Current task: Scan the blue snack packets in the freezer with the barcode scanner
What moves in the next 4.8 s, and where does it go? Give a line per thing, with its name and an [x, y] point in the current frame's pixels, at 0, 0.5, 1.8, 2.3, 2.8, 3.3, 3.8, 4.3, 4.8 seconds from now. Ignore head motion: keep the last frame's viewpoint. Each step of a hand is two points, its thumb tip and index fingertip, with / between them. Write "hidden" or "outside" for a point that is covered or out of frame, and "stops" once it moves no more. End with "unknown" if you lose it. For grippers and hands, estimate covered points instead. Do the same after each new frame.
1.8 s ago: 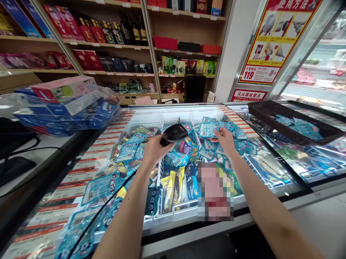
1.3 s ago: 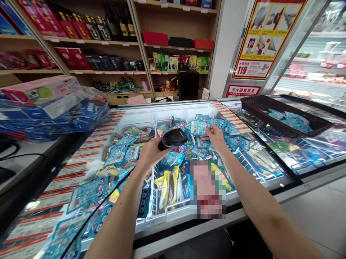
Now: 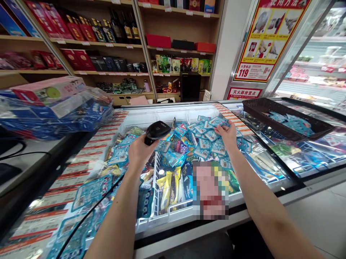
black barcode scanner: [157, 132] [148, 130] [153, 129] [171, 137] [172, 137] [174, 138] [173, 137] [172, 136] [170, 133]
blue snack packet: hidden hidden [193, 137] [205, 129] [208, 123] [206, 126] [207, 125] [225, 123] [215, 123]
left hand: [159, 140]/[152, 141] [152, 138]/[145, 141] [156, 138]/[150, 141] [171, 145]/[166, 142] [172, 145]/[167, 143] [174, 148]/[169, 145] [174, 147]/[169, 144] [172, 145]/[167, 143] [170, 143]/[164, 141]
right hand: [218, 125]/[227, 120] [220, 125]/[220, 123] [194, 135]/[196, 135] [208, 127]/[211, 130] [208, 128]/[212, 127] [207, 129]/[214, 130] [209, 127]/[213, 127] [222, 124]/[230, 120] [219, 123]/[221, 124]

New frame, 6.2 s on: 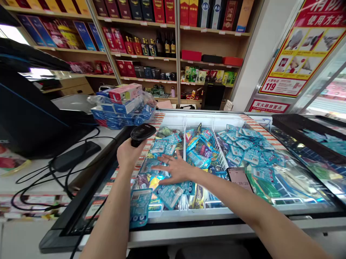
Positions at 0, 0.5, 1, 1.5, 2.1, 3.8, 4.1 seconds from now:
black barcode scanner: [142, 133] [137, 135] [146, 137] [144, 136] [167, 136] [202, 134] [208, 138]
bunch of blue snack packets: [162, 186] [153, 187] [176, 156] [181, 145] [205, 148] stops
left hand: [146, 141]/[140, 143] [142, 143]/[134, 144] [149, 145]/[142, 147] [147, 145]/[140, 146] [170, 143]/[162, 144] [203, 142]/[195, 141] [208, 146]/[201, 143]
right hand: [160, 185]/[153, 168] [138, 216]/[131, 188] [168, 164]/[167, 150] [159, 151]/[161, 140] [186, 174]/[179, 158] [236, 138]/[239, 130] [242, 138]/[246, 130]

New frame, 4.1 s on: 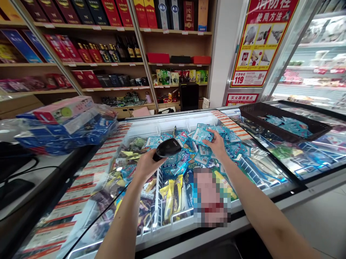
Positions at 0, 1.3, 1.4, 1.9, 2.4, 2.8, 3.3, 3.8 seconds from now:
black barcode scanner: [168, 148] [167, 148] [167, 148] [163, 150] [158, 148] [157, 149] [163, 151] [172, 157]
blue snack packet: [203, 134] [209, 138] [207, 141] hidden hidden hidden hidden hidden
blue snack packet: hidden hidden hidden hidden [182, 156] [173, 159] [199, 148] [200, 146]
left hand: [167, 158]/[162, 156] [166, 156]/[161, 153] [165, 157]/[160, 155] [160, 158]/[156, 154] [156, 158]/[152, 156] [155, 159]/[151, 156] [161, 160]/[157, 155] [169, 167]/[164, 164]
right hand: [203, 142]/[207, 132] [205, 143]/[202, 141] [201, 146]/[199, 146] [197, 147]/[196, 141] [178, 165]/[175, 154] [178, 164]/[175, 163] [207, 149]/[207, 146] [206, 148]/[207, 137]

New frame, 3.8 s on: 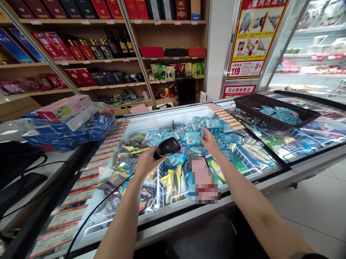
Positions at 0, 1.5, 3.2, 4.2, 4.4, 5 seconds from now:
black barcode scanner: [168, 147] [173, 148] [173, 135] [175, 141] [169, 145] [159, 149]
blue snack packet: [194, 137] [190, 137] [194, 125] [198, 131] [200, 132] hidden
left hand: [165, 156]/[161, 154] [171, 156]/[166, 154] [170, 145]/[166, 145] [170, 152]/[168, 151] [166, 156]/[163, 155] [154, 159]/[152, 159]
right hand: [199, 137]/[200, 128] [197, 137]/[197, 127] [199, 126]/[202, 125] [204, 132]/[205, 128] [205, 135]/[207, 129] [188, 139]/[187, 140]

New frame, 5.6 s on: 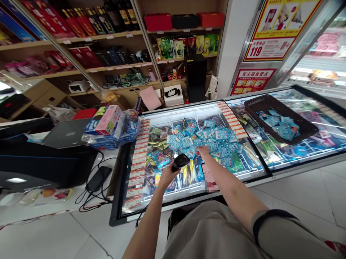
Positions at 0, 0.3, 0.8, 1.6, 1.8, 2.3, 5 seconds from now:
black barcode scanner: [181, 161] [187, 156] [191, 156] [193, 155] [194, 153] [192, 153] [189, 146]
left hand: [180, 169]/[177, 167] [186, 165]/[183, 163] [190, 164]/[187, 163] [192, 163]/[189, 161] [193, 162]/[190, 160] [192, 160]/[189, 158] [190, 153]/[186, 150]

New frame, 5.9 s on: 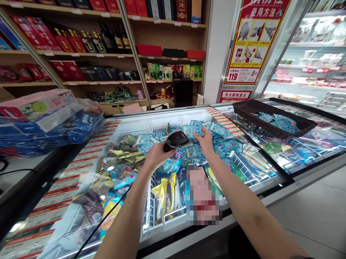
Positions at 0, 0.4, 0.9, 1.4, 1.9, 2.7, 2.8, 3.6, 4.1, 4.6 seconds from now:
black barcode scanner: [176, 140] [176, 141] [176, 141] [166, 140] [157, 138] [153, 139] [154, 140] [169, 146] [173, 147] [173, 147]
blue snack packet: hidden hidden hidden hidden hidden [172, 136] [172, 135] [191, 135] stops
left hand: [176, 150]/[171, 149] [176, 150]/[171, 149] [175, 151]/[171, 150] [166, 149]/[161, 148] [158, 147]/[153, 147] [154, 149]/[149, 148] [154, 149]/[149, 148] [166, 155]/[163, 152] [169, 157]/[166, 152] [170, 156]/[167, 151]
right hand: [195, 133]/[199, 128] [196, 133]/[198, 129] [196, 133]/[198, 129] [197, 135]/[197, 129] [195, 137]/[194, 131] [168, 144]/[169, 141] [172, 140]/[171, 139] [197, 137]/[201, 130] [197, 137]/[200, 131] [196, 138]/[199, 132]

